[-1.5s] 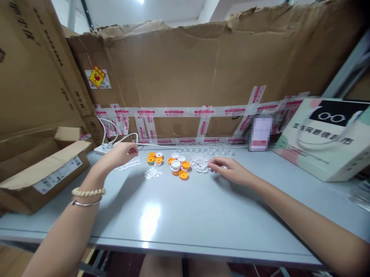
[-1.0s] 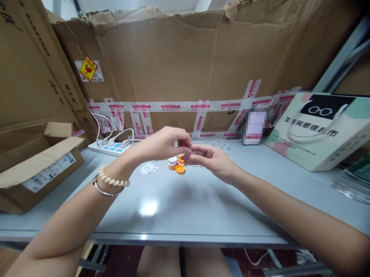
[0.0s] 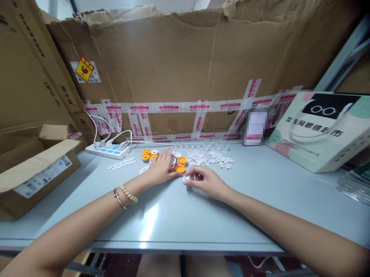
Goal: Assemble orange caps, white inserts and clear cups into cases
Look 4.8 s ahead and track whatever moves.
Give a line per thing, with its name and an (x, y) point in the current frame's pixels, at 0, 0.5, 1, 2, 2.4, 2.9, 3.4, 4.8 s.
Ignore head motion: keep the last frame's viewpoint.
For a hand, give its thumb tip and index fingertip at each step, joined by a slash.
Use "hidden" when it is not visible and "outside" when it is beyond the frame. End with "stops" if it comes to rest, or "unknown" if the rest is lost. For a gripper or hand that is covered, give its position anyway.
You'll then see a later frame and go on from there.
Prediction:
orange cap: (146, 158) (146, 158) (146, 157) (145, 156) (182, 176) (186, 182) stops
left hand: (182, 174)/(175, 150) (182, 170)/(175, 148) (156, 150)/(152, 134) (147, 158)/(143, 157) (182, 182)/(184, 174) (187, 188)/(187, 182) (188, 188)/(188, 182) unknown
right hand: (183, 182)/(185, 179) (184, 187)/(181, 181) (185, 187)/(182, 182) (186, 186)/(186, 185) (192, 184)/(190, 176) (189, 186)/(187, 180) (188, 187)/(187, 180) (185, 189)/(183, 182)

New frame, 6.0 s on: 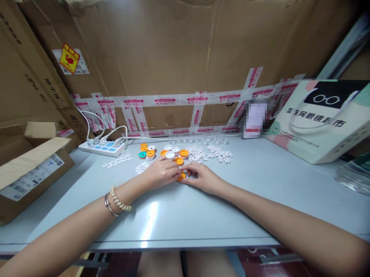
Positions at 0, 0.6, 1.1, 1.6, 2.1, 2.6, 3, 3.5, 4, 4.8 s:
left hand: (180, 173)/(180, 174) (179, 175)/(181, 177) (176, 177)/(179, 176) (175, 178)/(181, 178) (176, 178)/(181, 177) (176, 178)/(182, 177) stops

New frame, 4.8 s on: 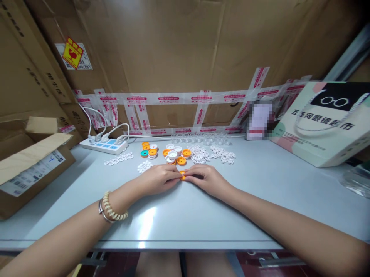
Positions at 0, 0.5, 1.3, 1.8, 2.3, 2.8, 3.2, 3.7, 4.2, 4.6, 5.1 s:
small flat white insert: hidden hidden hidden hidden hidden (155, 165) (178, 169) (179, 175) stops
left hand: (178, 180)/(184, 181) (136, 160)/(139, 163) (139, 168)/(140, 169) (138, 168)/(141, 168) (138, 168)/(140, 168) (162, 165)/(165, 168) (177, 174)/(179, 178) (176, 176)/(180, 179) (175, 178)/(179, 179) (166, 165)/(171, 166) (150, 161)/(152, 162)

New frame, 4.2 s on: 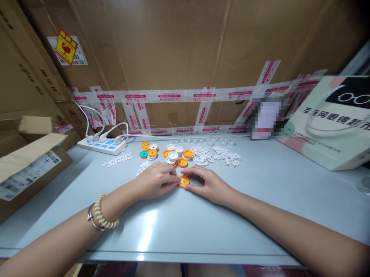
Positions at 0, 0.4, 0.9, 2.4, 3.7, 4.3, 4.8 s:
small flat white insert: hidden hidden hidden (189, 176) (185, 182) stops
left hand: (176, 183)/(180, 184) (166, 169)/(171, 169) (149, 164)/(152, 164) (174, 185)/(179, 184) (174, 187)/(181, 189) stops
right hand: (185, 187)/(181, 174) (185, 186)/(181, 176) (186, 187)/(181, 178) (190, 176)/(188, 179) (191, 184)/(185, 184) (192, 185)/(186, 186) (192, 190)/(186, 185)

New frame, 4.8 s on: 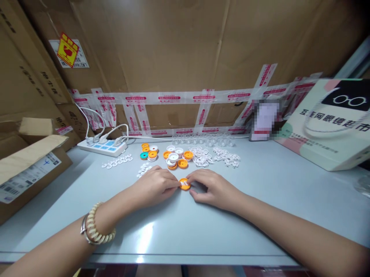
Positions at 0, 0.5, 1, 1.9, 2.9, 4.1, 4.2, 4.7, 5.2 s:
orange cap: (184, 184) (185, 185) (186, 184) (187, 184) (189, 185) hidden hidden (191, 169) (195, 171)
clear cup with white rim: (173, 158) (174, 158) (173, 157) (179, 177) (186, 180) (187, 182) (186, 182) (187, 170) (191, 169)
left hand: (176, 188)/(183, 189) (172, 160)/(174, 156) (179, 159)/(177, 154) (179, 181)/(182, 174) (186, 186)/(189, 182) (189, 190)/(190, 189) (189, 189)/(189, 188) (191, 177)/(189, 168) (193, 179)/(192, 168)
right hand: (193, 191)/(187, 187) (188, 192)/(185, 177) (188, 192)/(187, 178) (189, 190)/(188, 183) (187, 191)/(189, 184) (191, 191)/(187, 184) (190, 191)/(186, 183) (195, 171)/(190, 172) (197, 168)/(191, 169)

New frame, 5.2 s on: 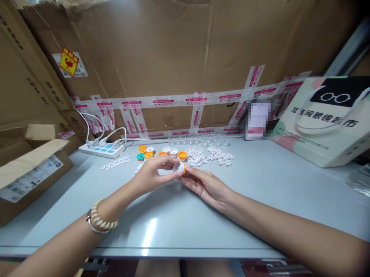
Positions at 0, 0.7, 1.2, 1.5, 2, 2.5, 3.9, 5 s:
left hand: (180, 176)/(180, 166) (179, 180)/(178, 176) (180, 174)/(180, 165) (181, 171)/(183, 165) (180, 175)/(184, 165) (181, 175)/(185, 166) (177, 169)/(183, 160) (179, 171)/(183, 165)

